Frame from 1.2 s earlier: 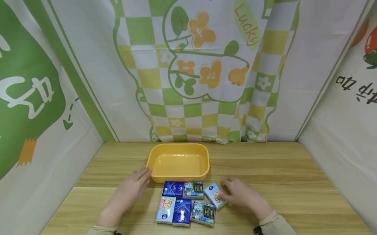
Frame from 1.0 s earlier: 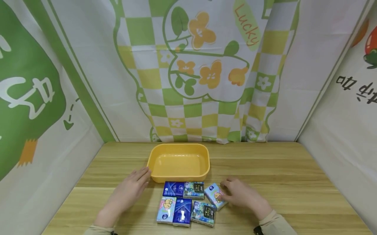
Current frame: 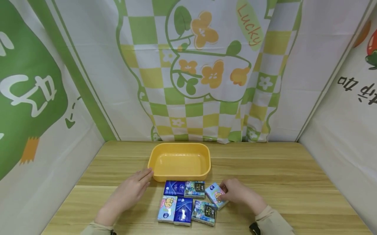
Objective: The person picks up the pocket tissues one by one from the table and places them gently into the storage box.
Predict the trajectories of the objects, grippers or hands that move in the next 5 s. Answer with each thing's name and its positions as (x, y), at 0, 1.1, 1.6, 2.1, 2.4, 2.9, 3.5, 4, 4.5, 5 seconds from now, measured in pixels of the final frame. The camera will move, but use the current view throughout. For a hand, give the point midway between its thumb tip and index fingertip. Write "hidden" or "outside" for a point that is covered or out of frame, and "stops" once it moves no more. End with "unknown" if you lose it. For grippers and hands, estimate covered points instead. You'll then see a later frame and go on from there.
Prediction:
light blue cartoon tissue pack: (217, 195) (217, 195) (216, 192) (216, 186) (215, 182) (211, 177) (203, 169) (196, 164) (191, 160) (185, 155)
right hand: (213, 193) (215, 196) (214, 191) (214, 184) (213, 179) (208, 172) (201, 164) (193, 160) (188, 155) (183, 152)

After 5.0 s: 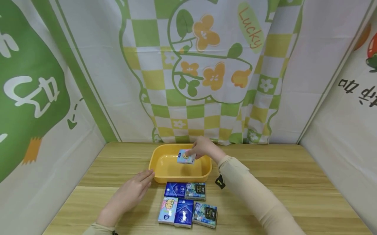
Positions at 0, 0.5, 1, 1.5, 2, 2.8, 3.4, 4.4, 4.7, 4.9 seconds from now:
light blue cartoon tissue pack: (186, 157) (181, 155) (178, 156) (176, 157) (174, 158) (170, 158) (169, 158) stops
right hand: (184, 154) (179, 152) (177, 153) (175, 152) (172, 152) (172, 150) (172, 152) (166, 153) stops

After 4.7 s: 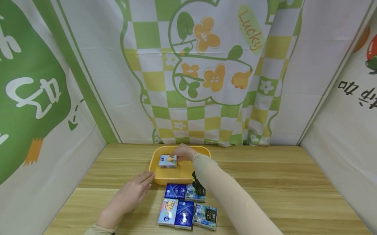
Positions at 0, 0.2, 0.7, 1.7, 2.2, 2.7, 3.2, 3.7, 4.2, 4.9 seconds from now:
right hand: (166, 154) (166, 153) (169, 153) (177, 153) (183, 158) (187, 167) (190, 177) (193, 187) (198, 199) (203, 212)

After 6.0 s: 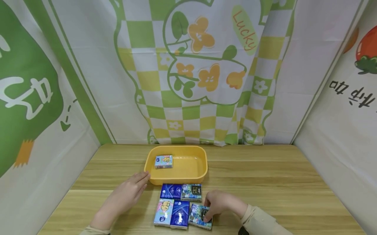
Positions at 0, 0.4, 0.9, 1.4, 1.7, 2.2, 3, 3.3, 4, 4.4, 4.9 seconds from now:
blue-green floral tissue pack with black label: (201, 217) (201, 217) (201, 216) (200, 216) (201, 216) (201, 214) (202, 205) (202, 201) (200, 189) (198, 180) (196, 169)
right hand: (201, 211) (201, 212) (201, 213) (200, 213) (200, 212) (199, 210) (199, 200) (199, 196) (198, 185) (196, 175) (193, 165)

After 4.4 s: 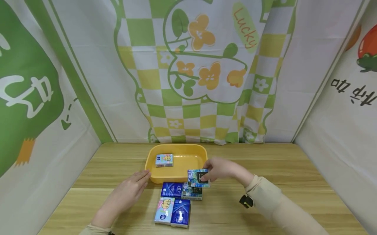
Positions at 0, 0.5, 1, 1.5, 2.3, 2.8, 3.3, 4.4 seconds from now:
blue-green floral tissue pack with black label: (199, 178) (196, 168) (191, 161) (188, 157) (187, 155) (184, 157) (183, 158) (181, 159)
right hand: (196, 174) (194, 163) (189, 158) (187, 158) (185, 155) (182, 154) stops

